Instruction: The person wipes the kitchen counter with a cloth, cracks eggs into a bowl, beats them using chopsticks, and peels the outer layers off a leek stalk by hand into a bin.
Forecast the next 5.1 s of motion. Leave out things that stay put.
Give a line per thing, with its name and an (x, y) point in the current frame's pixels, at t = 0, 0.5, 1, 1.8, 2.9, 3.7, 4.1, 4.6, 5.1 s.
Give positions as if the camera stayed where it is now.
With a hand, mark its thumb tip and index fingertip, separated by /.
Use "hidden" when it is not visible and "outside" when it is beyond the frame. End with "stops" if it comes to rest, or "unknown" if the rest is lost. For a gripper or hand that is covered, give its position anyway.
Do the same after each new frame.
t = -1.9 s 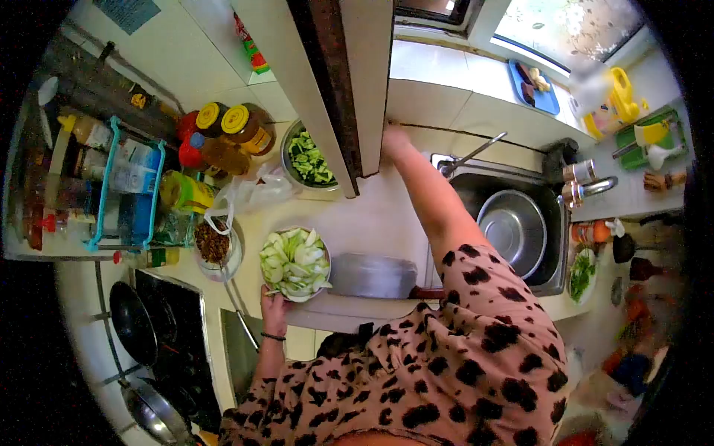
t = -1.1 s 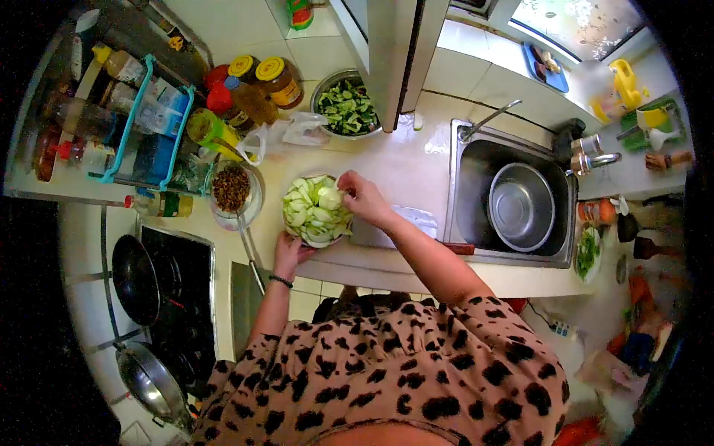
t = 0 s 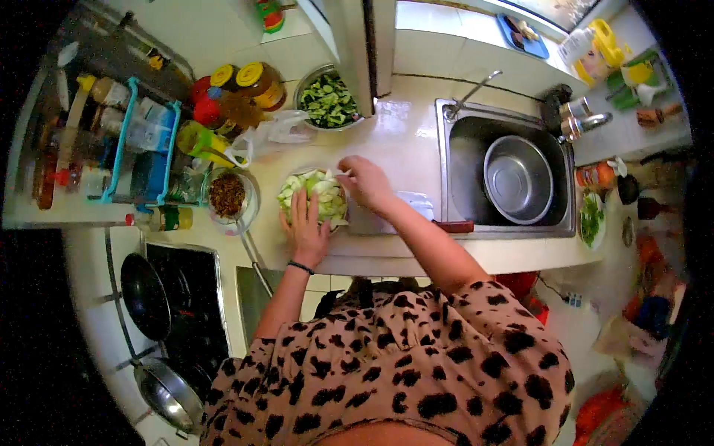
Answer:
beige cloth with pink edge: hidden hidden hidden hidden (675, 301) (675, 301) (675, 301) hidden (468, 300)
left hand: (326, 223)/(314, 195) (286, 239)/(269, 224) (269, 253)/(265, 247) (263, 250)/(260, 247) (263, 204)/(258, 193) (367, 248)/(364, 234) (284, 310)/(272, 299) (292, 296)/(287, 284) (456, 309)/(478, 291)
right hand: (342, 179)/(345, 171) (479, 217)/(476, 218) (389, 197)/(385, 188) (317, 191)/(325, 178) (524, 267)/(520, 268) (571, 271)/(569, 274) (615, 275)/(624, 269) unknown

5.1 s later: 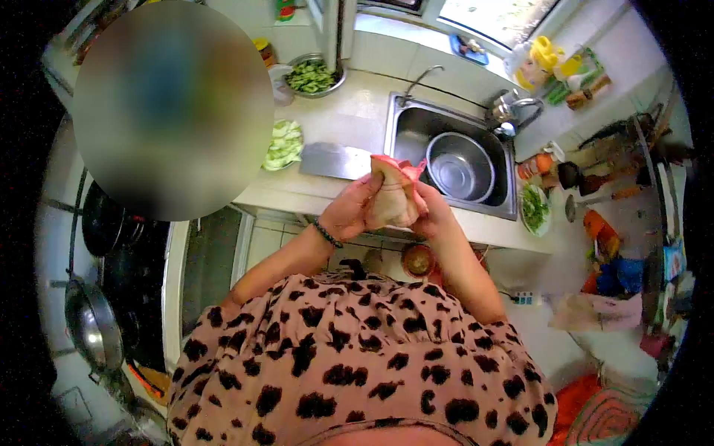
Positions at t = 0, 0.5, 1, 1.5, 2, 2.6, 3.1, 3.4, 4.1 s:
beige cloth with pink edge: (393, 194) (370, 127) (362, 66) (344, 87) (362, 66) (368, 115) (448, 224) (503, 235) (559, 242)
left hand: (376, 176)/(398, 174) (321, 159)/(341, 156) (279, 193)/(290, 189) (269, 186)/(279, 181) (276, 188)/(286, 185) (330, 153)/(338, 149) (411, 205)/(418, 195) (471, 206)/(474, 199) (450, 215)/(447, 218)
right hand: (406, 176)/(392, 172) (379, 126)/(381, 113) (349, 83)/(352, 70) (333, 108)/(327, 99) (348, 87)/(349, 76) (368, 141)/(365, 132) (462, 222)/(464, 218) (494, 224)/(478, 220) (562, 247)/(553, 251)

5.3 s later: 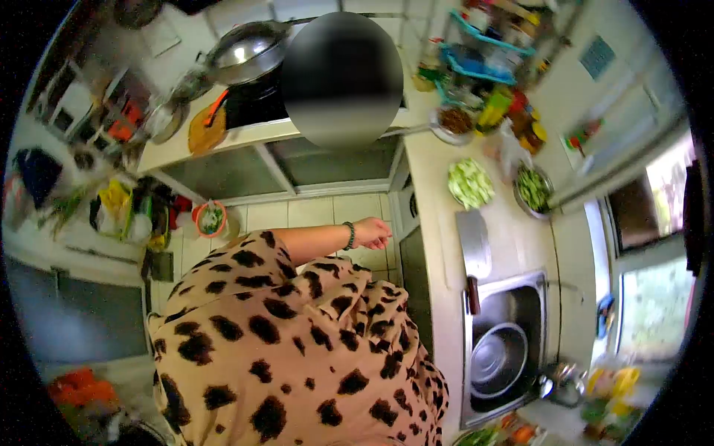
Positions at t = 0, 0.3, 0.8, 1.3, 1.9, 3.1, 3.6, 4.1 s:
bowl of sliced pale green gourd: (470, 183) (470, 183) (470, 183) (470, 183) (470, 183) (473, 184) (481, 186) (523, 235)
left hand: (390, 234)/(388, 238) (328, 202)/(322, 210) (253, 228)/(247, 221) (213, 144)/(213, 148) (254, 177)/(256, 180) (457, 180)/(458, 170) (462, 184)/(467, 174) (508, 227)/(514, 219)
right hand: (446, 320)/(456, 308) (412, 282)/(417, 271) (408, 267)/(409, 259) (418, 254)/(422, 248) (424, 283)/(425, 285) (496, 200)/(506, 198) (496, 202)/(508, 202) (526, 268)/(528, 268)

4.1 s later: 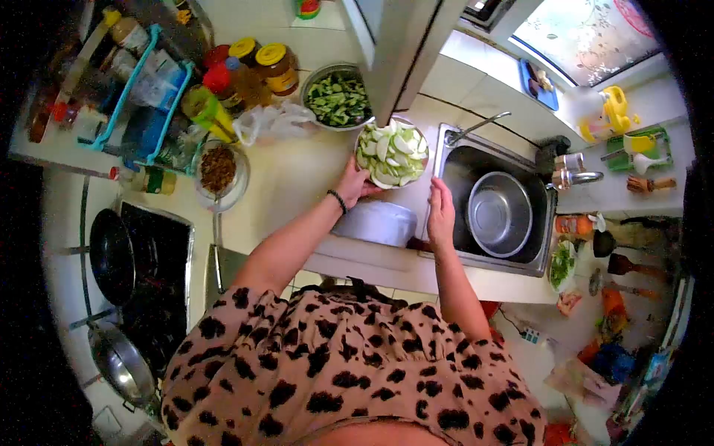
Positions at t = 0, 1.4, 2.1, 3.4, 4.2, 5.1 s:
bowl of sliced pale green gourd: (392, 153) (412, 131) stops
small clear glass bowl: hidden hidden hidden (269, 265) (309, 191) (482, 218)
left hand: (371, 171)/(365, 151) (260, 291)/(258, 283) (275, 230)/(275, 223) (276, 279)/(274, 272) (308, 217)/(311, 210) (285, 180)/(287, 170)
right hand: (436, 190)/(435, 179) (392, 273)/(385, 281) (356, 309)/(354, 311) (349, 305)/(351, 304) (368, 257)/(373, 254) (495, 227)/(500, 220)

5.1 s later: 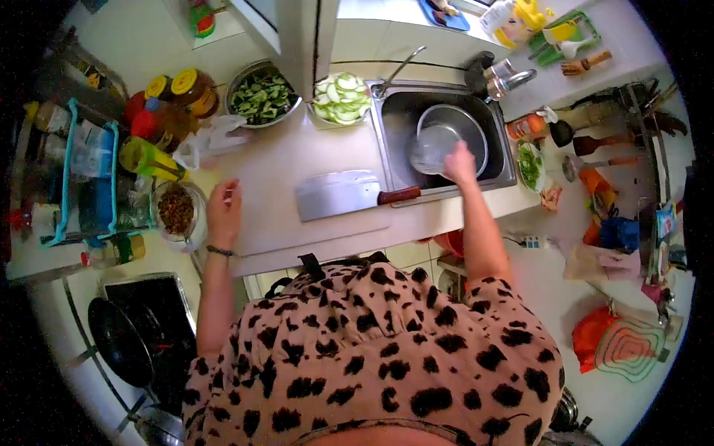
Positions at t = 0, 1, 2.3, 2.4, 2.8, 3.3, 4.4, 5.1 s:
small clear glass bowl: (435, 149) (287, 170) (293, 171) stops
left hand: (239, 189)/(237, 179) (219, 190)/(214, 179) (211, 156)/(210, 145) (220, 151)/(219, 143) (214, 149)/(216, 144) (220, 150)/(220, 139) (263, 166)/(275, 159) (288, 171)/(283, 154)
right hand: (451, 153)/(453, 145) (299, 162)/(300, 154) (225, 149)/(221, 138) (226, 148)/(222, 138) (225, 146)/(218, 137) (230, 159)/(225, 154) (283, 159)/(280, 136) (292, 166)/(291, 154)

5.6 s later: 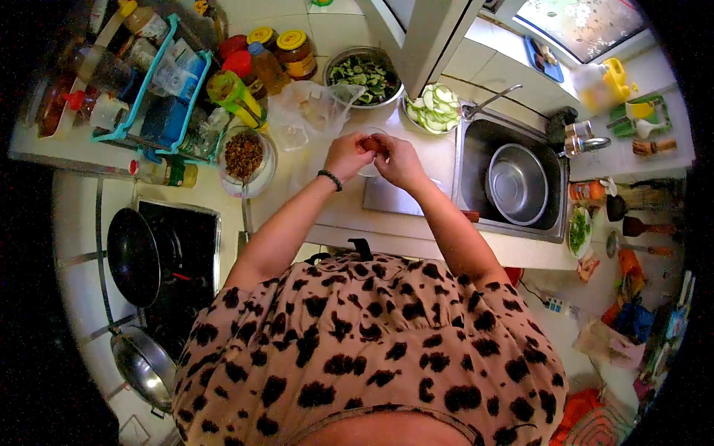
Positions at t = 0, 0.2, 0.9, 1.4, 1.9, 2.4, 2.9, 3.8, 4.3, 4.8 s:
brown egg: (370, 144) (368, 146) (360, 139) (364, 140) (366, 156) (360, 167) (353, 177) (347, 153) (344, 139) hidden
brown egg: hidden hidden hidden hidden (355, 181) (358, 175) (380, 161) (376, 133) (394, 131) (385, 133)
left hand: (373, 151)/(371, 138) (374, 151)/(369, 138) (356, 144)/(356, 141) (359, 146)/(359, 144) (364, 166)/(368, 157) (356, 158)/(370, 151) (325, 150)/(347, 157) (369, 144)/(376, 122) (354, 147)/(356, 129) (362, 145)/(364, 130)
right hand: (378, 154)/(373, 143) (377, 153)/(370, 142) (391, 145)/(380, 128) (383, 144)/(377, 126) (369, 164)/(370, 145) (374, 175)/(363, 152) (389, 157)/(387, 143) (383, 129)/(376, 128) (392, 137)/(397, 125) (392, 133)/(387, 132)

